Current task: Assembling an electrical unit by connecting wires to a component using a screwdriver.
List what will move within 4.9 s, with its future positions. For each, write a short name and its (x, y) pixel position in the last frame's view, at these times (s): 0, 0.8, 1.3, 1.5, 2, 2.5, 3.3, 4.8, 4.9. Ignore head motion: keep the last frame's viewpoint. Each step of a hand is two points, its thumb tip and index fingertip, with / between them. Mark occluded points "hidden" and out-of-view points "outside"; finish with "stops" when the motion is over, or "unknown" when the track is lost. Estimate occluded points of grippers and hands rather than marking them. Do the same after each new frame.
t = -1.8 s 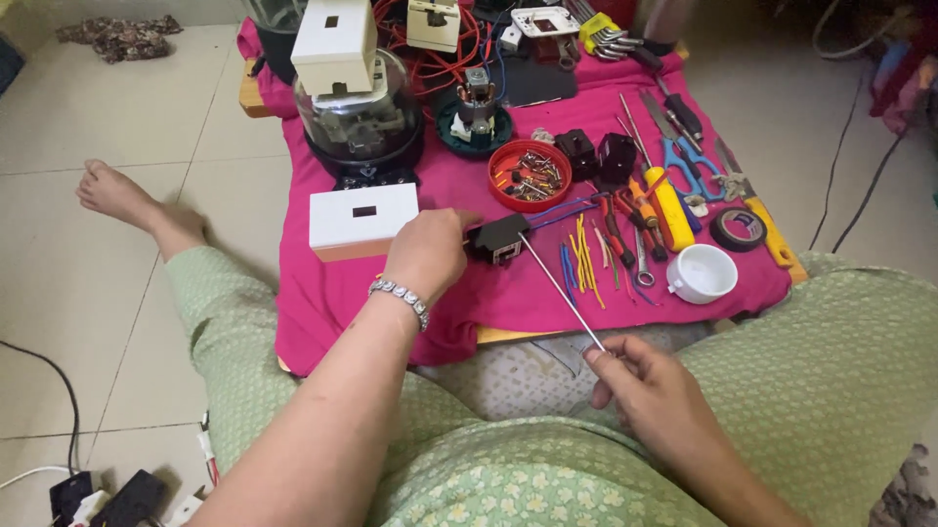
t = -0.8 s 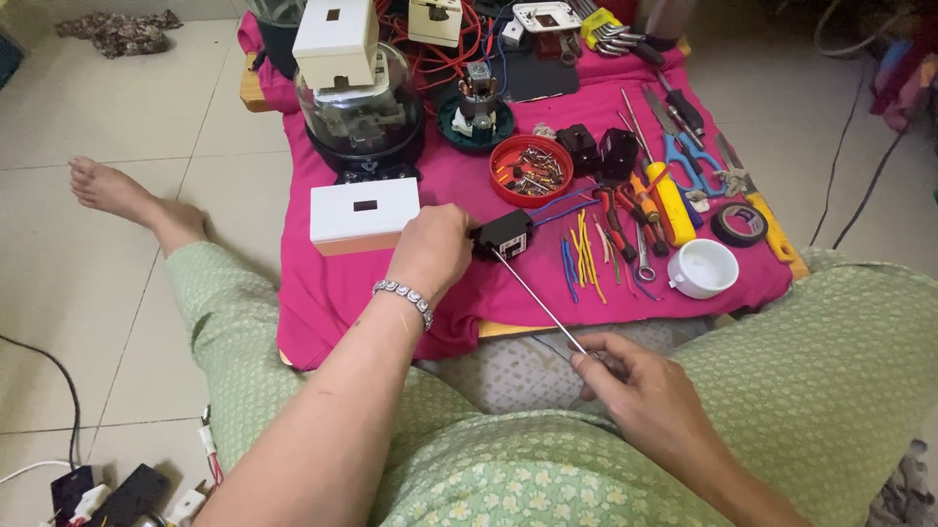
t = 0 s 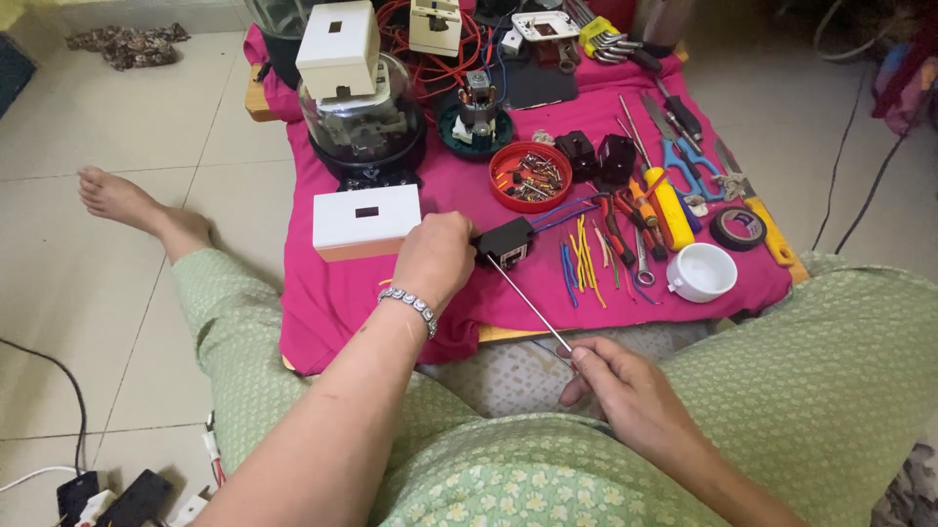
right hand: (582, 355)/(560, 358) (573, 356)/(544, 359) (572, 353)/(547, 354) (573, 355)/(549, 352) (564, 373)/(569, 365) (565, 379)/(569, 364) (576, 365)/(557, 374) (587, 352)/(551, 347) (581, 354)/(558, 354)

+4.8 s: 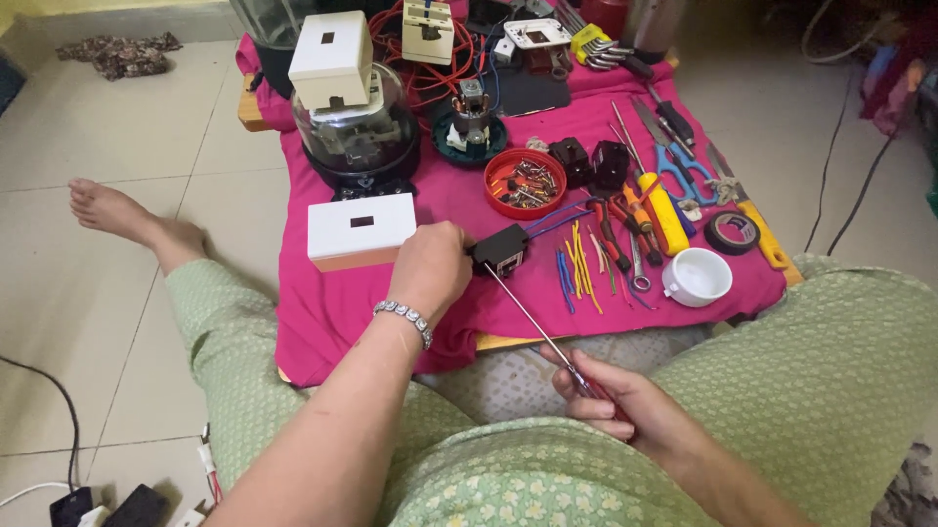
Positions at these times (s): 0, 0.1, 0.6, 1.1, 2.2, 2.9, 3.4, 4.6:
long screwdriver with red handle: (554, 348) (557, 349) (556, 346) (559, 343) (555, 338) (555, 341) (547, 340) (586, 323)
right hand: (582, 356)/(545, 352) (575, 358)/(553, 358) (576, 356)/(543, 347) (565, 369)/(559, 334) (576, 363)/(557, 346) (565, 370)/(556, 332) (569, 358)/(542, 345) (607, 332)/(571, 334)

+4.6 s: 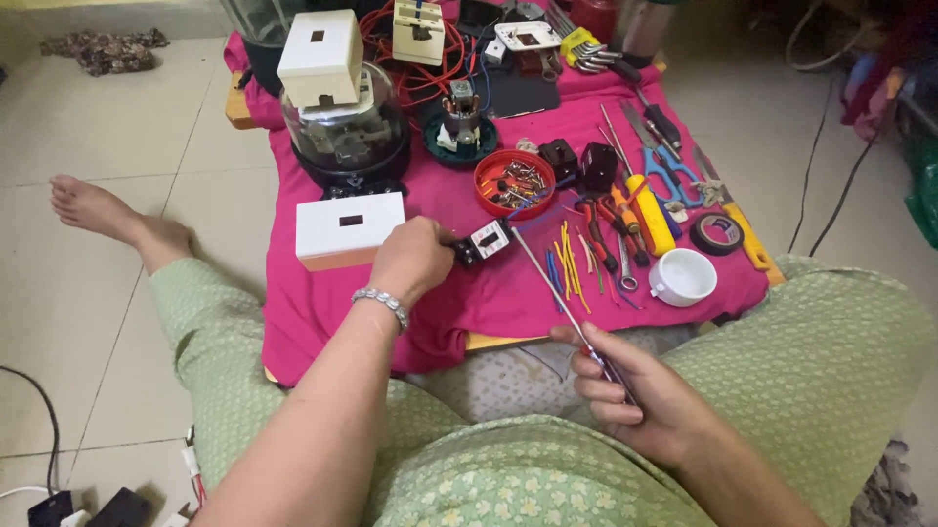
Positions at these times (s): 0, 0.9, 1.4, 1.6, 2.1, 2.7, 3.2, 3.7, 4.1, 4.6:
long screwdriver with red handle: (573, 322) (605, 304) (614, 305) (616, 302) (614, 305) (582, 243) (547, 203) (526, 217) (526, 214) (536, 215)
black circuit breaker: (482, 243) (500, 223) (508, 239) (504, 238) (504, 238) (504, 238) (499, 239) (492, 239) (485, 235) (489, 231)
short yellow wire: hidden hidden (400, 285) (432, 258) (432, 258) (432, 258) (432, 258) (432, 258) (395, 252) (399, 248)
short yellow wire: (566, 261) (566, 261) (566, 261) (566, 261) (569, 258) (503, 290) (472, 268) (461, 267) (466, 259) (471, 255)
left hand: (440, 255)/(444, 250) (464, 236)/(477, 217) (475, 247)/(483, 203) (552, 269)/(561, 260) (550, 287)/(550, 271) (460, 303)/(471, 294) (460, 277)/(468, 271) (452, 276)/(457, 272) (460, 267)/(466, 262) (464, 265)/(472, 258)
right hand: (594, 331)/(558, 333) (594, 322)/(593, 335) (602, 319)/(600, 326) (598, 309)/(605, 323) (596, 312)/(598, 320) (547, 270)/(563, 266) (527, 252)/(534, 242) (505, 267)/(523, 248) (498, 240)/(516, 231) (506, 233)/(518, 233)

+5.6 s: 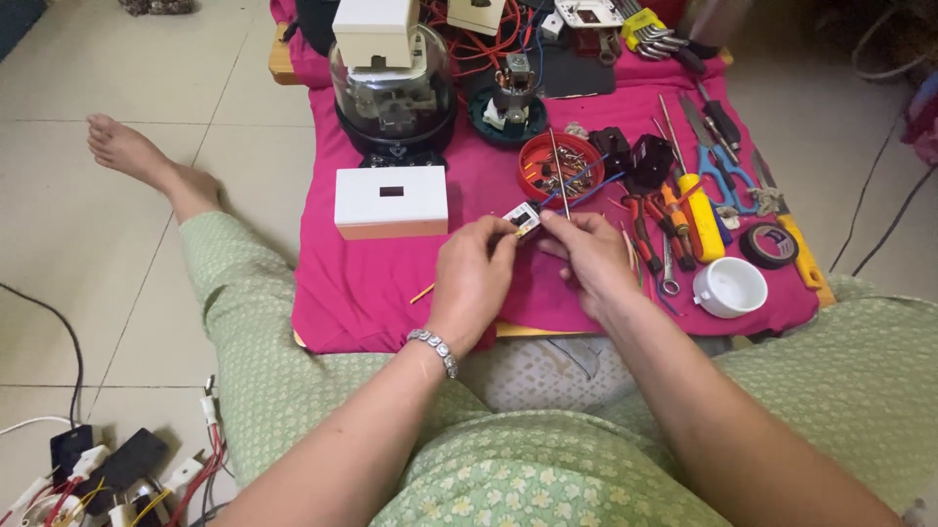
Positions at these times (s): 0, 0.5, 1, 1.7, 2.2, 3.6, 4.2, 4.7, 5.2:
long screwdriver with red handle: (566, 205) (592, 200) (609, 202) stops
black circuit breaker: (520, 222) (538, 221) (556, 215) (556, 214) (564, 209) (555, 207) stops
short yellow wire: (425, 291) (450, 265) (480, 234) (479, 232) (486, 226) (474, 222) (483, 209) (477, 213) (477, 203)
short yellow wire: (516, 239) (503, 237) (515, 243) (511, 246) (511, 255) (476, 242) (464, 235) stops
left hand: (509, 241)/(516, 236) (498, 251)/(507, 233) (503, 257)/(520, 244) (499, 261)/(511, 246) (505, 273)/(513, 247) (506, 229)/(501, 225) (495, 225)/(490, 224) (502, 224)/(497, 226) (501, 224)/(498, 223)
right hand: (543, 214)/(558, 221) (558, 205)/(576, 209) (585, 199)/(597, 214) (586, 204)/(600, 216) (593, 198)/(601, 212) (583, 195)/(599, 210) (592, 191)/(591, 206) stops

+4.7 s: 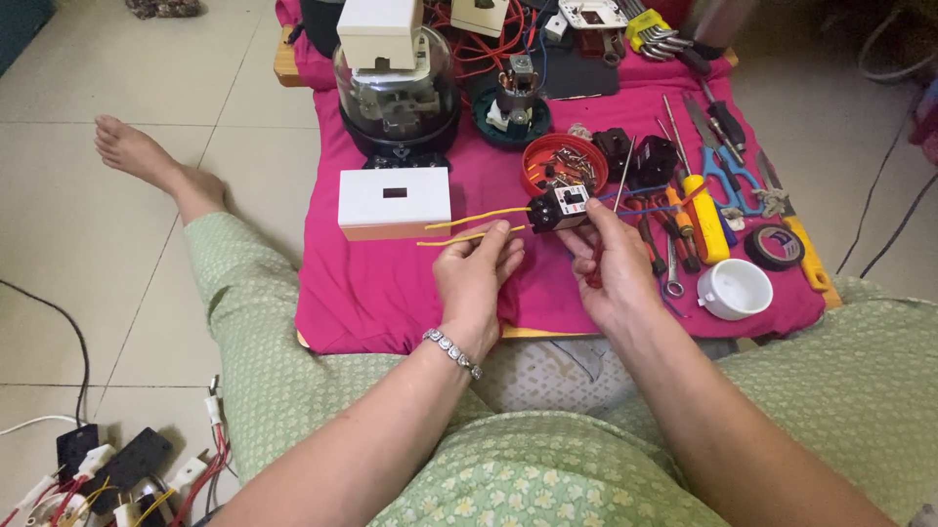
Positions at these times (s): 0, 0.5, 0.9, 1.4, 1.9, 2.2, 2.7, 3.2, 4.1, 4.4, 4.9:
long screwdriver with red handle: (616, 209) (616, 208) (616, 209) (611, 215) (602, 211) (602, 213) (602, 217) (600, 209) (606, 207) (608, 309) (601, 302)
black circuit breaker: (558, 206) (560, 204) (558, 207) (553, 210) (542, 208) (542, 209) (539, 213) (532, 215) (524, 199) (527, 200) (531, 204)
short yellow wire: (478, 217) (479, 206) (479, 210) (471, 221) (460, 221) (459, 221) (455, 222) (450, 229) (445, 221) (449, 221) (452, 225)
short yellow wire: (471, 237) (468, 236) (470, 233) (469, 239) (464, 239) (463, 241) (459, 239) (452, 245) (446, 235) stops
left hand: (504, 227)/(498, 229) (503, 227)/(500, 226) (507, 225)/(502, 223) (504, 228)/(501, 227) (498, 227)/(495, 227) (498, 226)/(492, 231) (491, 222)/(485, 238) (494, 222)/(497, 225) (490, 210)/(488, 206) (494, 212)/(500, 207) (496, 215)/(503, 208)
right hand: (589, 195)/(588, 209) (592, 195)/(594, 212) (590, 195)/(588, 210) (583, 201)/(592, 214) (572, 200)/(592, 215) (571, 202)/(590, 216) (570, 204)/(590, 220) (560, 209)/(582, 219) (604, 270)/(603, 241) (624, 355)/(617, 307) (613, 340)/(609, 304)

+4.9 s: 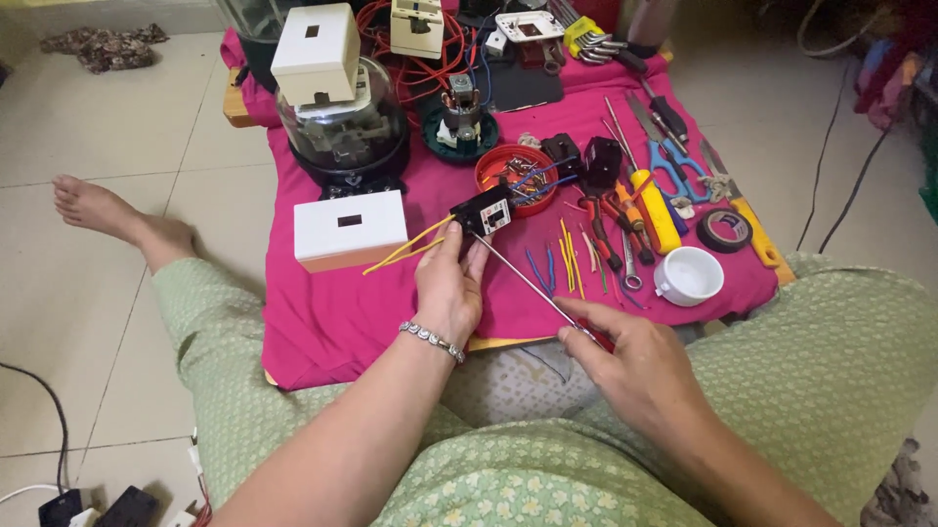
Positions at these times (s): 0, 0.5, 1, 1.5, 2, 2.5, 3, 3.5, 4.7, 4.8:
long screwdriver with red handle: (554, 303) (556, 302) (561, 305) (563, 303) (563, 307) (557, 313) (545, 301) (545, 302) (527, 300) (525, 299)
right hand: (567, 339)/(563, 303) (576, 341)/(565, 300) (577, 308)/(560, 297) (579, 323)/(573, 314) (580, 332)/(581, 316) (565, 343)/(560, 316) (588, 316)/(570, 316) (584, 314)/(547, 307) (551, 341)/(541, 302) (548, 339)/(536, 301)

